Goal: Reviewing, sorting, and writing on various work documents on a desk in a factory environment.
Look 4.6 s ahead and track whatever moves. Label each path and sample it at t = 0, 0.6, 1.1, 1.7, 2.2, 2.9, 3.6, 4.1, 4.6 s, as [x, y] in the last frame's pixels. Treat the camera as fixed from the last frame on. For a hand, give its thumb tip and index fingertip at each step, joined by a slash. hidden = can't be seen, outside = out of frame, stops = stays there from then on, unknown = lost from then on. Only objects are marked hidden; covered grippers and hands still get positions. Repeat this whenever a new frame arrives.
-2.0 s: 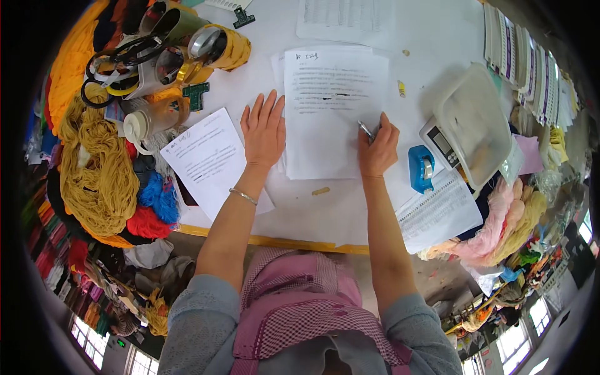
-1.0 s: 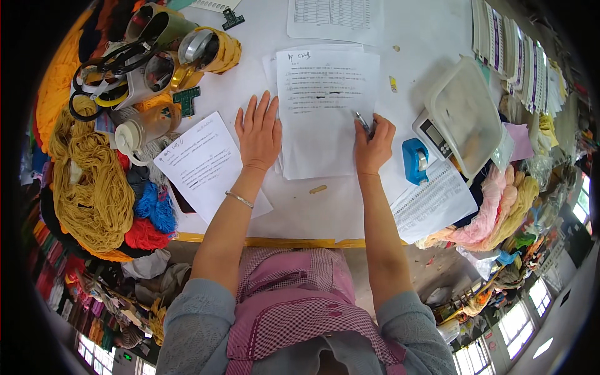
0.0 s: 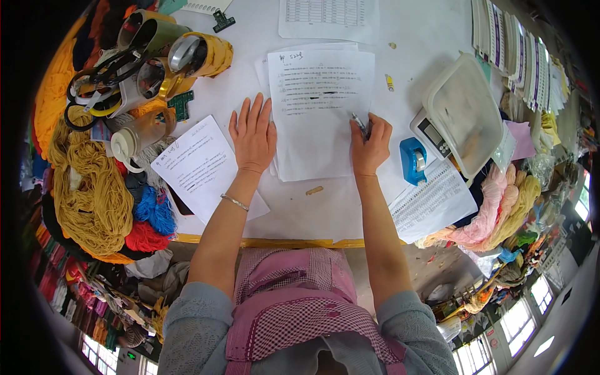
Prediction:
pen: [360, 124] [360, 124] [366, 120] [361, 122] [400, 152] [410, 174] [389, 171] [386, 170] [389, 175]
handwritten sheet with two blacked-out marks: [320, 113] [320, 113] [320, 113] [320, 113] [355, 135] [363, 170] [341, 160] [340, 159] [346, 162]
handwritten note sheet with small red mark: hidden hidden hidden hidden [291, 102] [302, 106] [300, 115] [299, 115] hidden
stack of printed forms and notes: [316, 103] [316, 103] [316, 103] [316, 103] [316, 103] [316, 103] [316, 93] [314, 91] [310, 93]
right hand: [354, 122]/[370, 116] [354, 122]/[371, 116] [354, 122]/[371, 116] [356, 126]/[372, 109] [389, 151]/[392, 155] [397, 178]/[398, 183] [376, 173]/[383, 183] [373, 173]/[377, 179] [376, 179]/[382, 185]

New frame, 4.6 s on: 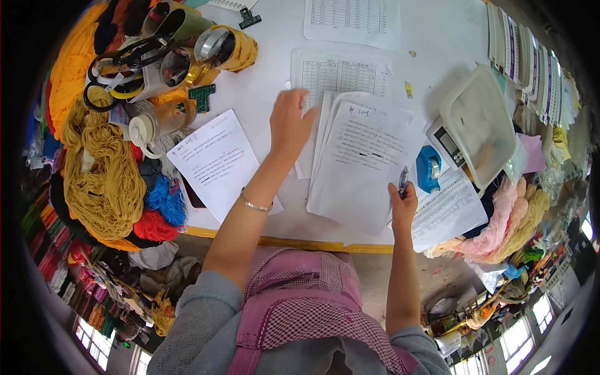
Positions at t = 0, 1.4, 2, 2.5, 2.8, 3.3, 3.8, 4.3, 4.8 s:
pen: [403, 182] [394, 176] [394, 182] [392, 181] [393, 181] [392, 178] [391, 162] [389, 161] [394, 166]
handwritten sheet with two blacked-out marks: [362, 167] [355, 163] [359, 169] [358, 169] [358, 169] [353, 164] [349, 148] [347, 146] [355, 148]
stack of printed forms and notes: [337, 92] [339, 93] [337, 98] [340, 95] [339, 95] [330, 106] [324, 100] [321, 102] [326, 105]
left hand: [316, 111]/[308, 100] [307, 98]/[302, 91] [307, 92]/[297, 81] [318, 104]/[318, 98] [319, 112]/[320, 107] [302, 107]/[296, 105] [295, 106]/[296, 111] [292, 114]/[293, 127] [296, 117]/[293, 114]
right hand: [391, 186]/[396, 192] [383, 181]/[389, 186] [383, 188]/[390, 195] [382, 187]/[390, 194] [382, 186]/[389, 193] [381, 182]/[389, 189] [377, 166]/[382, 173] [375, 166]/[377, 172] [380, 170]/[381, 171]

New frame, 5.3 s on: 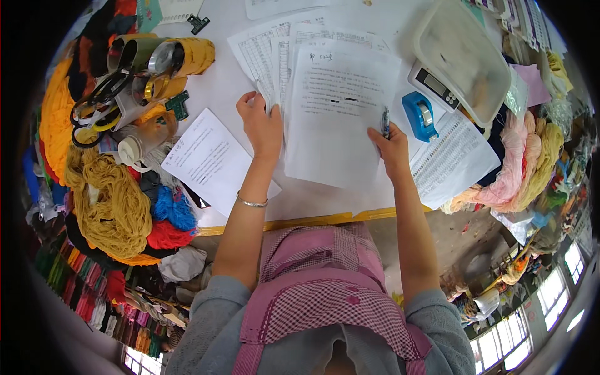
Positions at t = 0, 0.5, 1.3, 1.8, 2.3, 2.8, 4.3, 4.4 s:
pen: [385, 123] [390, 122] [384, 116] [383, 118] [376, 102] [370, 88] [371, 93] [373, 96]
handwritten sheet with two blacked-out marks: [339, 113] [341, 116] [330, 110] [331, 115] [329, 101] [323, 92] stops
stack of printed forms and notes: [295, 75] [277, 88] [258, 86] [248, 90] [257, 69] [268, 67] stops
left hand: [275, 107]/[267, 96] [256, 99]/[253, 99] [256, 108]/[226, 93] [258, 116]/[239, 97] [274, 117]/[267, 95] [285, 118]/[271, 95] [276, 106]/[272, 84] [277, 106]/[272, 83]
right hand: [368, 130]/[370, 127] [372, 132]/[373, 127] [368, 126]/[368, 122] [368, 128]/[371, 127] [364, 112]/[371, 112] [361, 95]/[375, 85] [366, 99]/[377, 95] [368, 100]/[379, 98]

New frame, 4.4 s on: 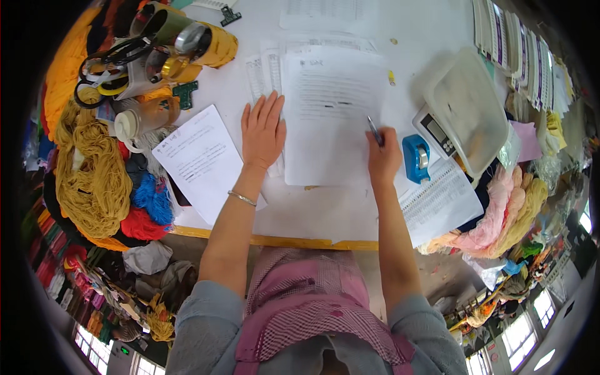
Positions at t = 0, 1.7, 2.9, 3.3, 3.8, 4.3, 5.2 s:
pen: [375, 131] [388, 204] [403, 187] [369, 168] [340, 157] [342, 159] [353, 173]
handwritten sheet with two blacked-out marks: [333, 116] [338, 212] [357, 186] [352, 175] stops
handwritten note sheet with small red mark: hidden [324, 113] [275, 113] [247, 140] [278, 151] [280, 149] [296, 163]
clipped handwritten document with two paragraphs: [202, 162] [202, 162] [202, 162] [202, 162] [214, 168] [216, 165] [235, 171]
left hand: [281, 121]/[282, 98] [270, 91]/[269, 91] [230, 108]/[231, 107] [202, 140]/[206, 147] [198, 182]/[179, 187] [199, 179]/[189, 184] [202, 144]/[196, 143]
right hand: [369, 135]/[379, 134] [375, 208]/[380, 208] [391, 192]/[393, 195] [354, 169]/[361, 159] [325, 164]/[332, 171] [327, 163]/[335, 172] [339, 180]/[344, 179]

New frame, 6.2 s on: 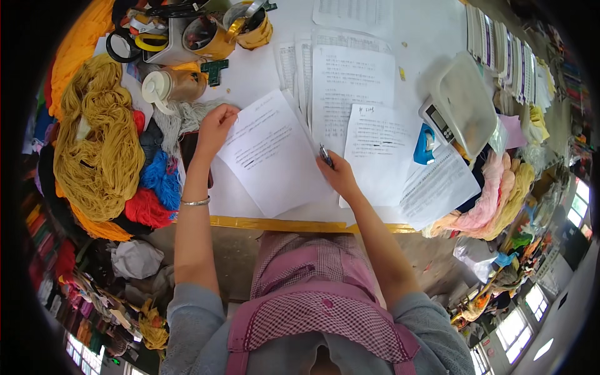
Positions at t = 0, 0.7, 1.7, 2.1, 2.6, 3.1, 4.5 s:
pen: [326, 157] [264, 152] [259, 155] [259, 158] [258, 134] [255, 143] [262, 135]
clipped handwritten document with two paragraphs: [272, 154] [281, 187] [285, 185] stops
left hand: [237, 118]/[238, 115] [256, 155]/[250, 150] [251, 158]/[255, 152] [254, 155]/[256, 151] [263, 152]/[263, 149] [263, 151]/[258, 151] [263, 148]/[264, 145]
right hand: [318, 162]/[323, 164] [285, 153]/[280, 141] [272, 151]/[273, 149] [272, 149]/[271, 147] [276, 132]/[274, 129] [275, 142]/[276, 141] [273, 141]/[275, 138]

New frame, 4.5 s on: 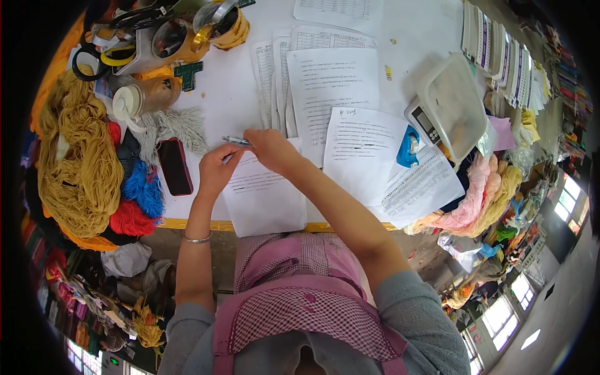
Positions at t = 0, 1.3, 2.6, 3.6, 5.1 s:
pen: [237, 141] [233, 155] [379, 164] [364, 160] [365, 161]
handwritten sheet with two blacked-out marks: [363, 156] [363, 156] [350, 152] [332, 148] [327, 146]
clipped handwritten document with two paragraphs: [265, 187] [260, 189] [209, 154] stops
left hand: [240, 153]/[240, 150] [231, 155]/[231, 151] [291, 155]/[300, 127] [283, 128]/[278, 132] [283, 129]/[278, 132]
right hand: [249, 146]/[252, 143] [246, 152]/[242, 151] [361, 173]/[386, 168] [357, 164]/[368, 162] [353, 164]/[358, 165]

